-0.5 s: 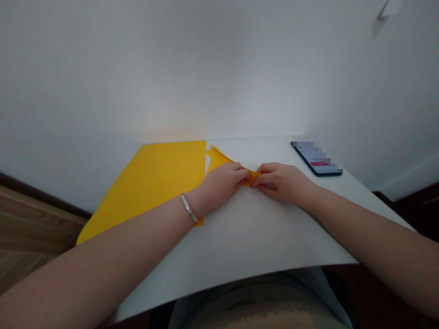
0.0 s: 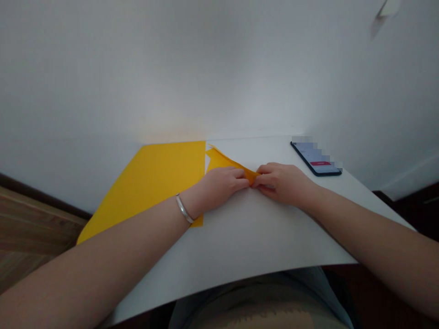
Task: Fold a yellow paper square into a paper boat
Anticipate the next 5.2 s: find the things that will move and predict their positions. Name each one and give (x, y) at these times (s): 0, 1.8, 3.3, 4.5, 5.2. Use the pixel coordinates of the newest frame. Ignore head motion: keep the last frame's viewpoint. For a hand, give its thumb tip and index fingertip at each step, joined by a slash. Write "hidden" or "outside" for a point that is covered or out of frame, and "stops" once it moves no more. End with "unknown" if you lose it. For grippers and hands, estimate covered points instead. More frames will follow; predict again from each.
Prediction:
folded yellow paper: (228, 164) (227, 166) (227, 164) (226, 164) (237, 168)
left hand: (243, 187)/(245, 188) (234, 185)/(241, 186) (236, 180)/(248, 174) (234, 191)/(250, 174) (238, 170)/(246, 170)
right hand: (259, 186)/(253, 188) (255, 189)/(251, 176) (251, 185)/(249, 179) (253, 186)/(253, 185) (252, 182)/(258, 185)

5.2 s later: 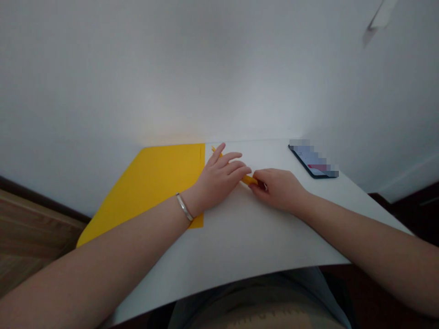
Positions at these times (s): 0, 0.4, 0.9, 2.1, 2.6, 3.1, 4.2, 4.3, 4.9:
folded yellow paper: (238, 172) (241, 163) (243, 168) (249, 169) stops
left hand: (240, 174)/(246, 174) (241, 182)/(247, 176) (242, 188)/(249, 183) (241, 199)/(254, 174) (245, 202)/(253, 173) (244, 200)/(254, 173) (245, 199)/(252, 179) (246, 199)/(253, 181) (240, 200)/(251, 179)
right hand: (252, 185)/(258, 189) (252, 188)/(258, 194) (258, 187)/(254, 183) (248, 194)/(249, 196) (247, 193)/(247, 195) (249, 190)/(251, 192) (254, 193)/(250, 197) (253, 196)/(248, 200) (261, 190)/(255, 193)

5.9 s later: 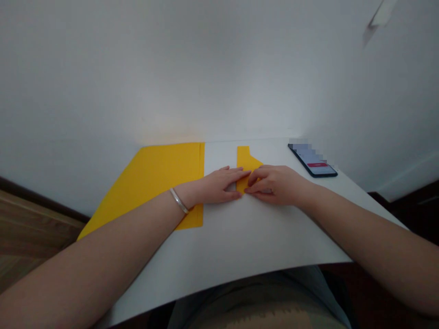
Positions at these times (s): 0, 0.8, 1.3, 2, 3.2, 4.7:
left hand: (242, 196)/(251, 181) (240, 188)/(244, 170) (239, 188)/(239, 168) (230, 178)/(244, 152) (243, 191)/(248, 175) (232, 177)/(240, 169)
right hand: (255, 193)/(247, 195) (260, 175)/(261, 160) (262, 172)/(263, 166) (258, 169)/(261, 155) (260, 181)/(259, 179) (258, 183)/(257, 184)

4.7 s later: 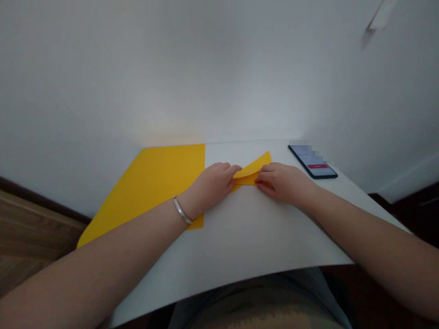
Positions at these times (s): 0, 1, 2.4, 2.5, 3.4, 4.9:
folded yellow paper: (252, 172) (254, 166) (256, 166) stops
left hand: (233, 179)/(241, 171) (240, 182)/(247, 171) (237, 189)/(230, 194) (236, 189)/(229, 194) (233, 191)/(229, 194) (235, 183)/(229, 189)
right hand: (259, 184)/(257, 185) (246, 192)/(247, 191) (244, 187)/(248, 187) (244, 186)/(249, 187) (250, 193)/(238, 193) (250, 190)/(239, 186)

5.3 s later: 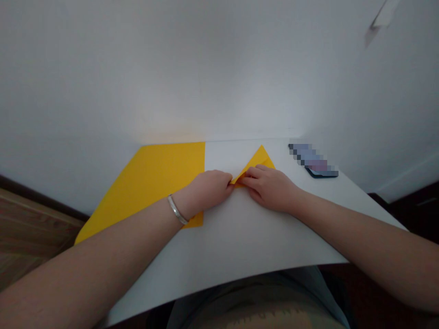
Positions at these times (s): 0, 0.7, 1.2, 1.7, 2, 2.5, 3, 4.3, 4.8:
folded yellow paper: (257, 164) (252, 168) (251, 169) (251, 172) (249, 171) (242, 169) (240, 170) (232, 168) (233, 168)
left hand: (232, 183)/(226, 188) (228, 189)/(226, 188) (236, 183)/(237, 180) (236, 194)/(244, 177) (236, 188)/(243, 179) (237, 187)/(243, 170) (232, 178)/(237, 181) (239, 190)/(248, 187) (237, 192)/(247, 188)
right hand: (248, 188)/(241, 185) (257, 189)/(248, 192) (260, 188)/(249, 191) (268, 168)/(267, 169) (264, 170)/(267, 172) (249, 176)/(243, 160) (248, 198)/(239, 174) (254, 186)/(255, 188) (254, 185)/(257, 187)

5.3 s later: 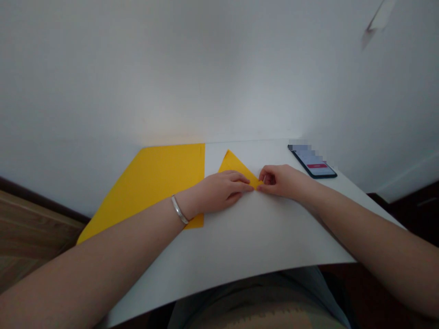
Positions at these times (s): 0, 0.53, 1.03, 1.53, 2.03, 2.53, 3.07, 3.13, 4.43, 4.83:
left hand: (241, 194)/(254, 192) (240, 194)/(255, 192) (241, 195)/(251, 189) (244, 201)/(258, 191) (243, 202)/(255, 193) (242, 198)/(253, 193) (238, 193)/(249, 192) (237, 193)/(248, 192) (232, 178)/(240, 159) (233, 174)/(225, 149)
right hand: (259, 188)/(261, 184) (260, 189)/(263, 185) (262, 192)/(265, 189) (261, 189)/(265, 191) (265, 193)/(273, 190) (259, 189)/(271, 187) (258, 190)/(272, 186) (261, 190)/(275, 186) (253, 183)/(244, 173) (253, 179)/(240, 175)

